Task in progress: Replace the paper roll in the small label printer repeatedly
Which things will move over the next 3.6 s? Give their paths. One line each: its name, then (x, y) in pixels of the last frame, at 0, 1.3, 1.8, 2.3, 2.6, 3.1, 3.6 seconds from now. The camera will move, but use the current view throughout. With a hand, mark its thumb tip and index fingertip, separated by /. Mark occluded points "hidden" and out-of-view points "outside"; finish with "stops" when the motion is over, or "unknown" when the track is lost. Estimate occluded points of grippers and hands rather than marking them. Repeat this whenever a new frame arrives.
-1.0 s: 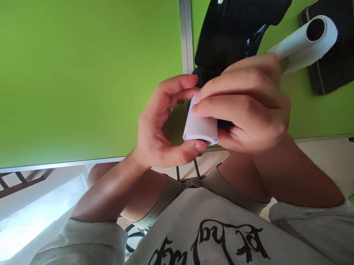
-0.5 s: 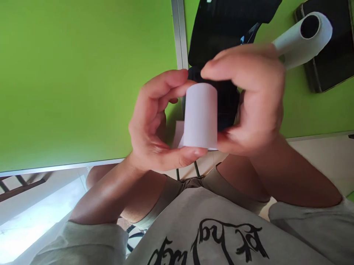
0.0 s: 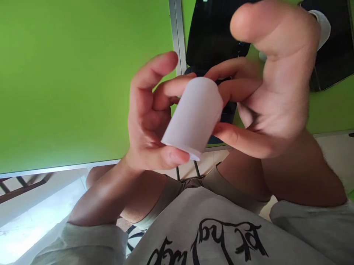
white paper roll with narrow core: hidden (197, 119) hidden (273, 74) (283, 63) (257, 66) (253, 67)
small dark label printer: (218, 92) (218, 92) (218, 92) (218, 92) (211, 95) (203, 94) (204, 96)
right hand: (209, 123)/(194, 50) (211, 124)/(187, 98) (217, 119)/(212, 83) unknown

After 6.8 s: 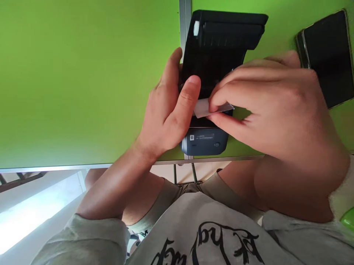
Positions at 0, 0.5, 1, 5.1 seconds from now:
right hand: (212, 102)/(215, 115) (222, 95)/(213, 98) (213, 102)/(208, 109) outside

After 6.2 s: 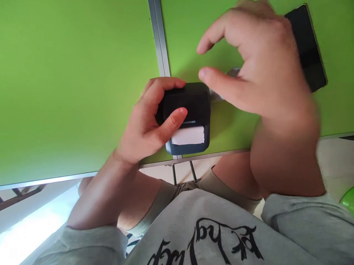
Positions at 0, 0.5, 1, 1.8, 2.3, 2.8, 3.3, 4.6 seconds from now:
left hand: (190, 115)/(188, 89) (190, 117)/(186, 70) (189, 113)/(181, 71) (190, 115)/(191, 80) (187, 113)/(190, 77) (178, 131)/(164, 85) (188, 163)/(165, 106) (191, 166)/(165, 107)
right hand: (180, 91)/(174, 64) (185, 110)/(167, 87) (179, 111)/(166, 90) (184, 111)/(170, 97) (182, 112)/(169, 97) (191, 99)/(181, 87) (190, 121)/(184, 96) (185, 68)/(200, 80)

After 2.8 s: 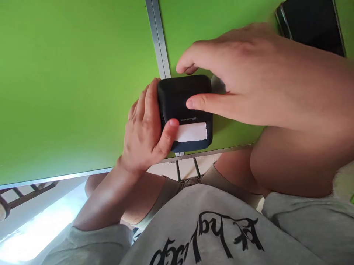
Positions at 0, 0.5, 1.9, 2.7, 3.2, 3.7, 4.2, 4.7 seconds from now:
white paper roll with wide core: hidden hidden (186, 114) (250, 64) (299, 24) (289, 32) (280, 38) (259, 46)
left hand: (179, 128)/(164, 81) (191, 160)/(165, 103) (193, 163)/(165, 104) (193, 163)/(166, 105) (180, 143)/(164, 97) (180, 137)/(164, 98) (188, 107)/(163, 54) (181, 109)/(166, 61)
right hand: (191, 95)/(182, 82) (191, 118)/(185, 92) (184, 62)/(200, 74) unknown

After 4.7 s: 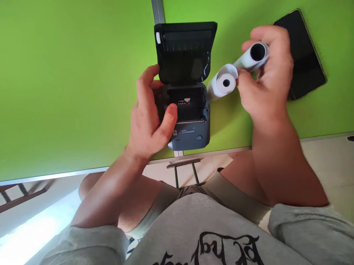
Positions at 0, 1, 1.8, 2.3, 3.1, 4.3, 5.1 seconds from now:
white paper roll with narrow core: (222, 84) (218, 86) (220, 91) (216, 87) (240, 83) (188, 119) (188, 118)
left hand: (180, 108)/(169, 66) (180, 109)/(164, 67) (169, 113)/(165, 73) (169, 113)/(165, 74) (170, 114)/(165, 72) (175, 123)/(171, 86) (187, 136)/(161, 72)
right hand: (242, 77)/(250, 37) (213, 100)/(213, 67) (210, 105)/(211, 85) (214, 103)/(211, 74) (221, 100)/(218, 53) (191, 124)/(196, 129) unknown

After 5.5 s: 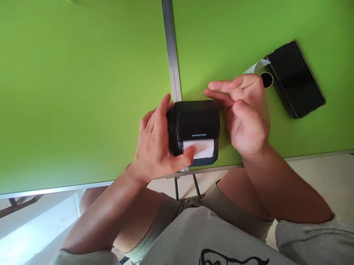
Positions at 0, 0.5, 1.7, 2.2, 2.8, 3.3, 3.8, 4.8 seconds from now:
white paper roll with narrow core: (199, 149) (199, 149) (199, 149) (199, 149) (199, 149) (199, 149) (199, 149) (197, 130)
left hand: (199, 151)/(176, 93) (190, 135)/(184, 102) (204, 175)/(176, 113) (198, 176)/(175, 118) (197, 176)/(180, 119) (183, 168)/(179, 124) (190, 160)/(178, 124) (188, 158)/(175, 123)
right hand: (231, 108)/(227, 92) (196, 132)/(197, 105) (215, 103)/(203, 107) (213, 108)/(202, 106) (218, 113)/(206, 95) (204, 137)/(204, 106) (209, 140)/(209, 103) (206, 122)/(204, 127)

